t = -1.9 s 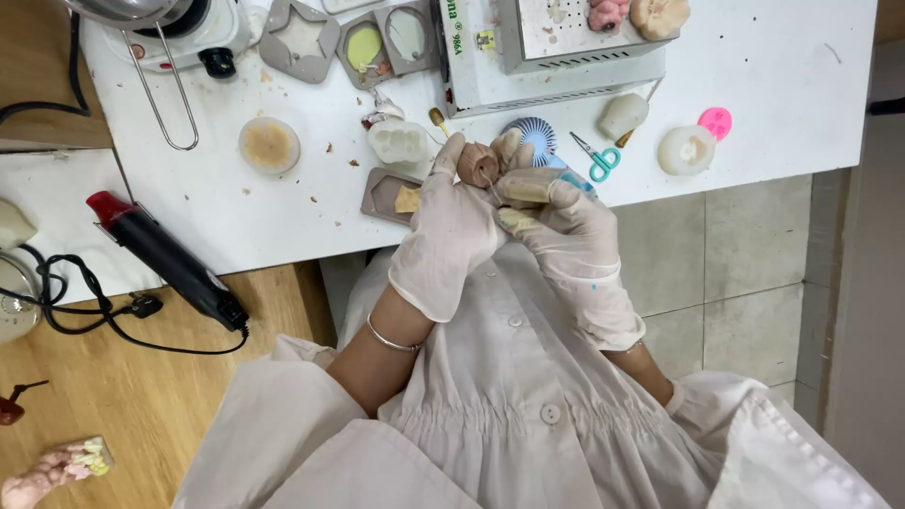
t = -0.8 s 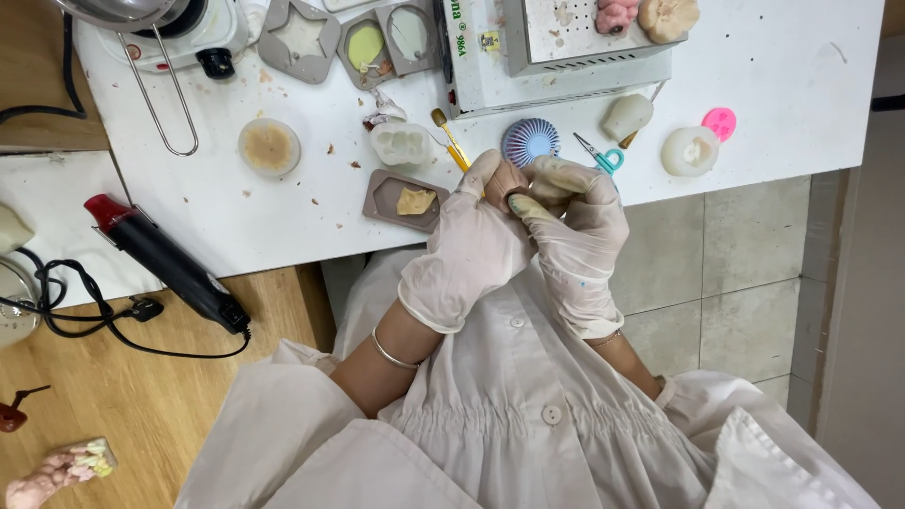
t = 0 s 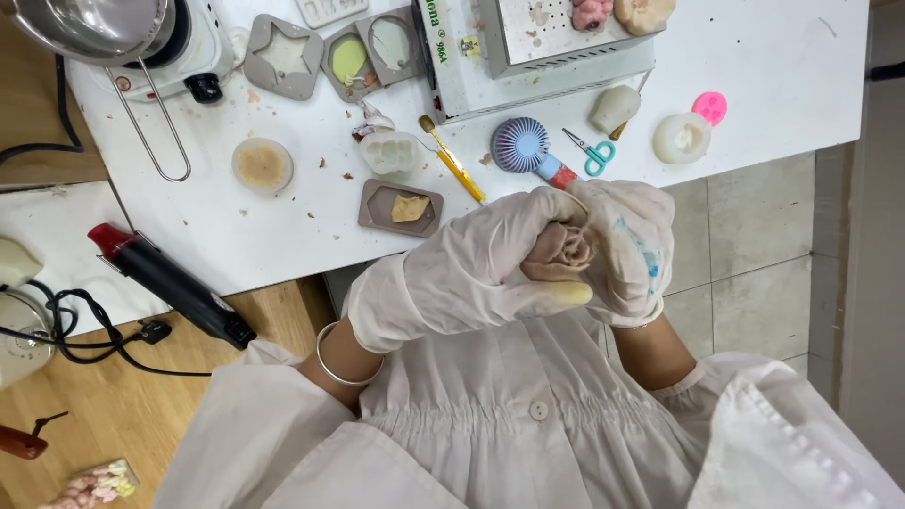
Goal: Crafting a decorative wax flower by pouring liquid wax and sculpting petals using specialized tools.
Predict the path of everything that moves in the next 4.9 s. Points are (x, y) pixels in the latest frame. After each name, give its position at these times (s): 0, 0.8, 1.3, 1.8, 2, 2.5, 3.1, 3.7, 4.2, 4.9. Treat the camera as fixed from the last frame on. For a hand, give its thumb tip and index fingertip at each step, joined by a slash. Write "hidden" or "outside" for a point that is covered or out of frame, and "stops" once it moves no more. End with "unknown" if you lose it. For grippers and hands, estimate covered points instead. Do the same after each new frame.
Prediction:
dusty pink wax rose candle: (557, 250) (601, 136) (561, 101) (438, 91) (395, 108) (274, 216) (31, 204) outside (154, 97) (323, 132)
left hand: (579, 306)/(582, 224) (574, 223)/(579, 120) (553, 144)/(549, 59) (428, 138)/(408, 63) (393, 146)/(365, 73) (284, 243)/(238, 183) (50, 234)/outside outside (184, 169)/(133, 102) (256, 137)/(295, 104)
right hand: (552, 237)/(586, 191) (564, 161)/(640, 85) (579, 155)/(576, 161) (591, 136)/(596, 112) (504, 175)/(508, 156) (484, 159)/(484, 149) (144, 19)/(146, 2) (112, 65)/(119, 60) (119, 135)/(115, 65) (300, 169)/(323, 40)

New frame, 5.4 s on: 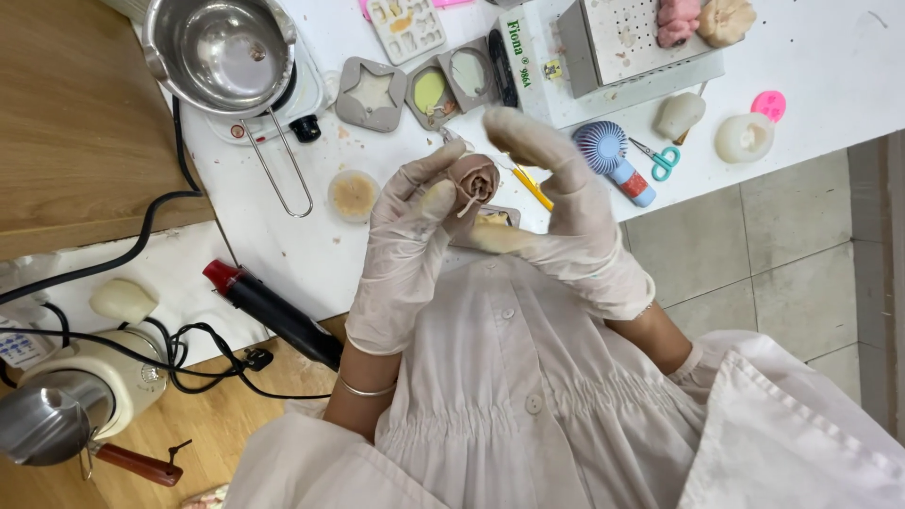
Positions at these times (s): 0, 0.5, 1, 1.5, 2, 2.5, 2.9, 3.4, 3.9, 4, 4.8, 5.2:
dusty pink wax rose candle: (471, 180) (426, 186) (424, 201) (475, 154) stops
wooden-handled needle tool: (682, 136) (682, 136) (687, 139) (792, 130) (674, 233) (647, 236) (649, 237) (653, 243) (658, 248) (649, 245) (657, 263) (675, 245)
left hand: (443, 188)/(451, 152) (402, 195)/(410, 167) (392, 216)/(411, 184) (441, 174)/(458, 143) (442, 175)/(443, 148) (445, 181)/(439, 144) (448, 179)/(439, 135) (447, 179)/(442, 140) (447, 177)/(445, 144) (450, 180)/(452, 152) (446, 179)/(442, 142) (442, 181)/(444, 152)
right hand: (475, 234)/(513, 122) (742, 142)/(749, 133) (689, 144)/(695, 146) (893, 145)/(859, 115) (722, 246)/(738, 195) (682, 250)/(711, 201) (683, 251)/(713, 200) (689, 250)/(704, 202) (691, 258)/(715, 207) (680, 262)/(706, 204) (688, 284)/(700, 221) (696, 232)/(668, 215)

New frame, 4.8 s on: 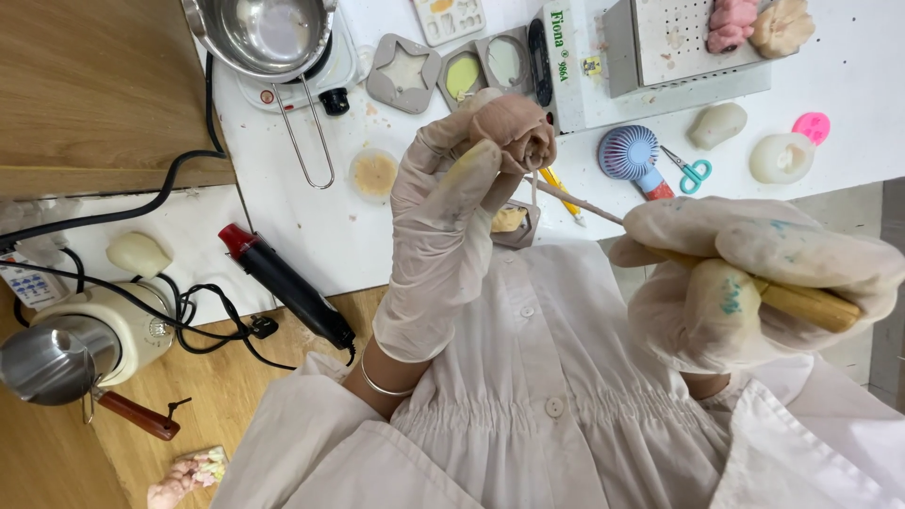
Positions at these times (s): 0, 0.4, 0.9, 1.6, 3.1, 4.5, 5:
dusty pink wax rose candle: (515, 133) (512, 135) (515, 134) (515, 136) (507, 140) (405, 251) (395, 245)
wooden-handled needle tool: (700, 260) (707, 252) (708, 260) (659, 280) (696, 287) (499, 151) (436, 146)
left hand: (480, 154)/(480, 116) (476, 156)/(481, 126) (481, 154)/(485, 123) (483, 156)/(483, 125) (474, 158)/(478, 127) (417, 257)/(397, 230) (397, 282)/(356, 246)
right hand: (733, 284)/(752, 220) (731, 240)/(704, 219) (738, 266)/(769, 213) (651, 280)/(666, 242) (704, 281)/(667, 238) (518, 146)/(505, 142) (462, 155)/(450, 145)

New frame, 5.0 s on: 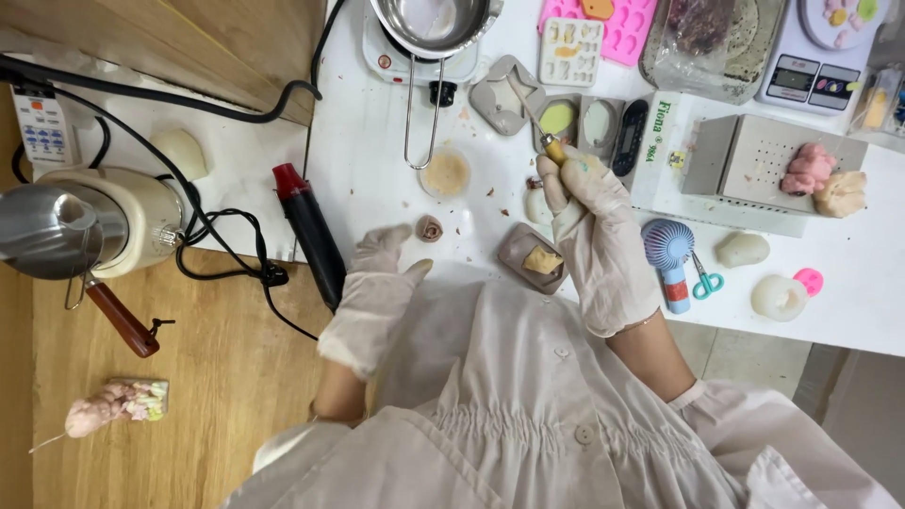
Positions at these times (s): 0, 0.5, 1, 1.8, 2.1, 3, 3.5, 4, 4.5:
dusty pink wax rose candle: (428, 228) (428, 228) (428, 228) (428, 228) (428, 228) (440, 226) (442, 226) (512, 224) (589, 227)
wooden-handled needle tool: (553, 147) (495, 67) (476, 40) outside (554, 158) (529, 200) stops
small gold spoon: hidden (598, 222) (598, 222) (598, 222) (598, 222) (598, 222) (607, 211) (708, 243) (707, 348)
left hand: (431, 259)/(407, 210) (480, 49)/(497, 47) outside (390, 85)/(357, 106) (419, 280)/(385, 230) (456, 247)/(428, 198) (459, 242)/(439, 207) (540, 248)/(506, 187) (616, 252)/(589, 189)
right hand: (578, 164)/(566, 151) (501, 97)/(507, 100) (481, 83)/(492, 77) outside (559, 170)/(575, 171) (632, 241)/(637, 240) (610, 243)/(622, 240) (732, 267)/(733, 272) (599, 305)/(645, 275)

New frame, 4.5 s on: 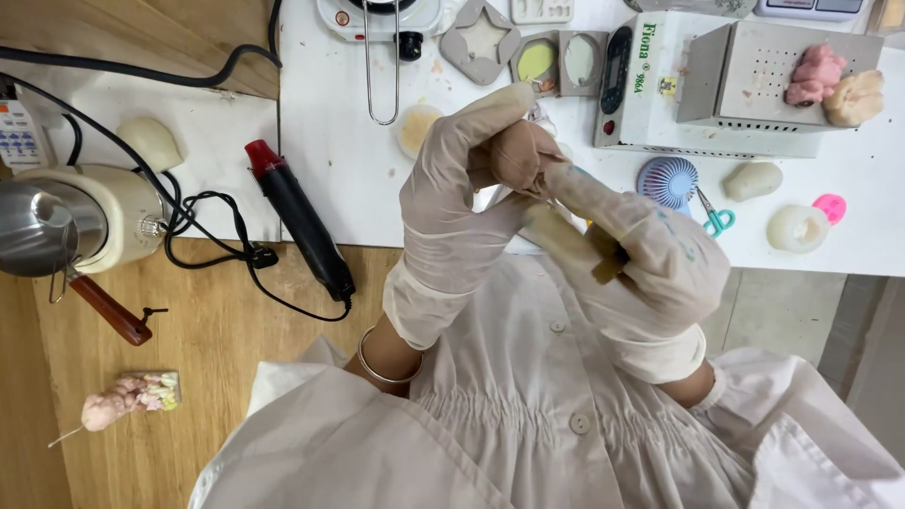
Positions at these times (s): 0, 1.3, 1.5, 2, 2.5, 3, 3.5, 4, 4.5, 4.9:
dusty pink wax rose candle: (523, 156) (524, 145) (535, 150) (463, 157) (495, 117) (545, 53) (548, 73) stops
wooden-handled needle tool: (497, 155) (497, 155) (497, 155) (497, 155) (502, 162) (775, 182) (690, 182) stops
small gold spoon: (573, 223) (687, 188) (703, 183) (589, 192) (618, 198) stops
left hand: (559, 182)/(513, 110) (552, 174)/(510, 102) (554, 179)/(520, 103) (480, 184)/(445, 121) (512, 146)/(478, 85) (574, 89)/(538, 3) (579, 103)/(548, 19) (572, 105)/(544, 24) stops

